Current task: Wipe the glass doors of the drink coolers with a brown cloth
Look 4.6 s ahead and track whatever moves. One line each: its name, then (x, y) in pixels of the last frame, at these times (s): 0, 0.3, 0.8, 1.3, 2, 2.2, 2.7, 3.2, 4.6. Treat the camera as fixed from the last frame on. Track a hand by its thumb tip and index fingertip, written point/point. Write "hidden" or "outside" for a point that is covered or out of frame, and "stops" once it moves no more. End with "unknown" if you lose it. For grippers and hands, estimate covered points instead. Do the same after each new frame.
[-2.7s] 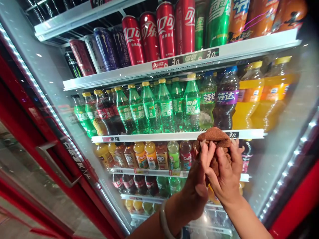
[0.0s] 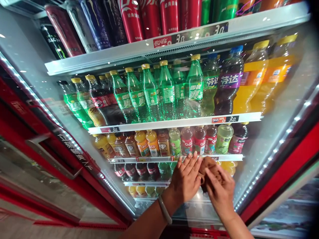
brown cloth: (209, 170) (199, 165) (172, 164) (147, 166) (145, 167) (116, 162) (94, 164) (89, 170) (117, 169)
left hand: (197, 175)/(200, 158) (187, 175)/(190, 159) (163, 175)/(164, 159) (143, 172)/(139, 158) (117, 170)/(108, 157) (110, 172)/(101, 159) (97, 174)/(85, 162) (93, 184)/(82, 171) (126, 188)/(118, 175)
right hand: (207, 176)/(205, 168) (198, 174)/(197, 165) (174, 173)/(168, 165) (151, 170)/(143, 164) (146, 167)/(140, 159) (121, 166)/(109, 162) (100, 168)/(90, 166) (92, 177)/(84, 176) (116, 180)/(113, 176)

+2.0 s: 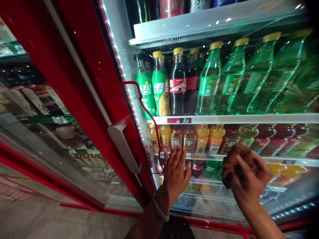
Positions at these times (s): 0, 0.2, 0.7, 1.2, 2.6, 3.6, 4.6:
brown cloth: (238, 165) (194, 155) (167, 157) (154, 162) (177, 163) (211, 166) (233, 168)
left hand: (187, 164)/(185, 149) (177, 166)/(174, 151) (162, 167)/(156, 153) (155, 177)/(149, 163) (182, 183)/(177, 169) (207, 183)/(211, 172) (225, 178)/(227, 164)
right hand: (229, 164)/(235, 156) (197, 161)/(194, 156) (173, 162)/(166, 159) (160, 170)/(152, 168) (180, 175)/(177, 170) (211, 177)/(209, 173) (231, 179)/(231, 174)

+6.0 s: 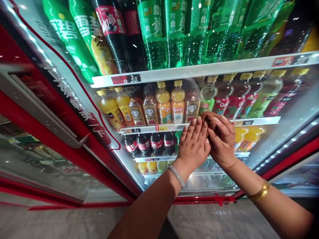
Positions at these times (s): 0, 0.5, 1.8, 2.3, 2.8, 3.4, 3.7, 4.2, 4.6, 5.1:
brown cloth: (210, 123) (210, 131) (213, 130) (219, 133) (223, 128) (237, 139) (232, 149) (237, 149) (242, 145) (247, 143)
left hand: (205, 141)/(205, 122) (202, 142)/(204, 125) (199, 140)/(205, 126) (203, 144)/(210, 131) (212, 145)/(214, 132) (224, 139)/(236, 127) (224, 140)/(231, 128) (226, 140)/(234, 127) (233, 142)/(239, 129) (237, 145)/(247, 134)
right hand: (207, 135)/(206, 129) (208, 139)/(208, 132) (202, 142)/(206, 131) (207, 143)/(212, 132) (220, 141)/(223, 132) (231, 143)/(234, 137) (228, 155)/(228, 138) (240, 162)/(228, 137) (245, 143)/(244, 138) (251, 142)/(248, 138)

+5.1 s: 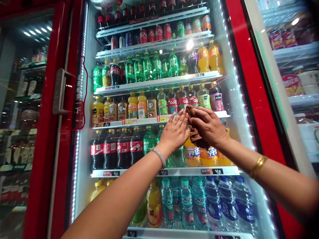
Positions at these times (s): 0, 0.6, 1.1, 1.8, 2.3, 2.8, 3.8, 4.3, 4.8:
brown cloth: (196, 125) (210, 119) (214, 120) (207, 126) (217, 118) (233, 110) (236, 122) (225, 126) (202, 124)
left hand: (188, 129)/(189, 114) (187, 129)/(190, 114) (187, 129)/(190, 114) (193, 124)/(195, 108) (206, 122)/(207, 107) (206, 122)/(208, 108) (206, 123)/(208, 109) (204, 126)/(206, 111) (186, 129)/(188, 115)
right hand: (197, 122)/(193, 119) (206, 118)/(203, 115) (207, 119)/(208, 114) (202, 125)/(199, 123) (213, 127)/(212, 115) (222, 120)/(223, 111) (221, 128)/(224, 119) (216, 131)/(219, 120) (194, 134)/(195, 125)

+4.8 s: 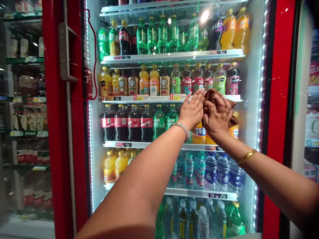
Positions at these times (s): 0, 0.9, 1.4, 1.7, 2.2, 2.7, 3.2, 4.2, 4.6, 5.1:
brown cloth: (217, 104) (191, 107) (182, 118) (191, 97) (179, 105) (173, 105) (161, 109) (147, 118) (146, 111) (134, 119)
left hand: (201, 108)/(204, 94) (179, 118)/(181, 105) (170, 116)/(169, 102) (170, 116)/(169, 102) (168, 118)/(167, 104) (164, 118)/(164, 107) (151, 117)/(148, 104) (143, 125)/(144, 113) (132, 123)/(133, 109) (128, 126)/(129, 113)
right hand: (207, 114)/(209, 105) (186, 117)/(185, 107) (179, 125)/(176, 117) (181, 109)/(182, 98) (173, 115)/(173, 104) (167, 115)/(167, 105) (158, 118)/(156, 108) (148, 124)/(142, 116) (143, 121)/(141, 111) (133, 127)/(128, 118)

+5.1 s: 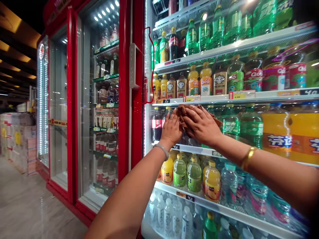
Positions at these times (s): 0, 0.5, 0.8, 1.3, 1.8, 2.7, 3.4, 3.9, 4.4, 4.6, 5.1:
brown cloth: (190, 118) (183, 121) (183, 105) (172, 108) (161, 117) (152, 115) (161, 130) (164, 131) (171, 124) (164, 123) (179, 129)
left hand: (180, 125)/(181, 112) (169, 127)/(167, 113) (169, 127)/(167, 114) (164, 127)/(158, 114) (167, 117)/(158, 109) (156, 124)/(153, 115) (168, 133)/(165, 128) (168, 135)/(168, 125) (172, 133)/(174, 122) (167, 129)/(168, 117) (181, 136)/(183, 126)
right hand: (189, 126)/(184, 117) (181, 131)/(175, 124) (176, 117)/(174, 109) (169, 117)/(166, 110) (170, 120)/(164, 113) (169, 125)/(166, 110) (171, 123)/(167, 112) (171, 123)/(166, 111) (182, 128)/(174, 115) (185, 131)/(180, 117) (193, 135)/(190, 120)

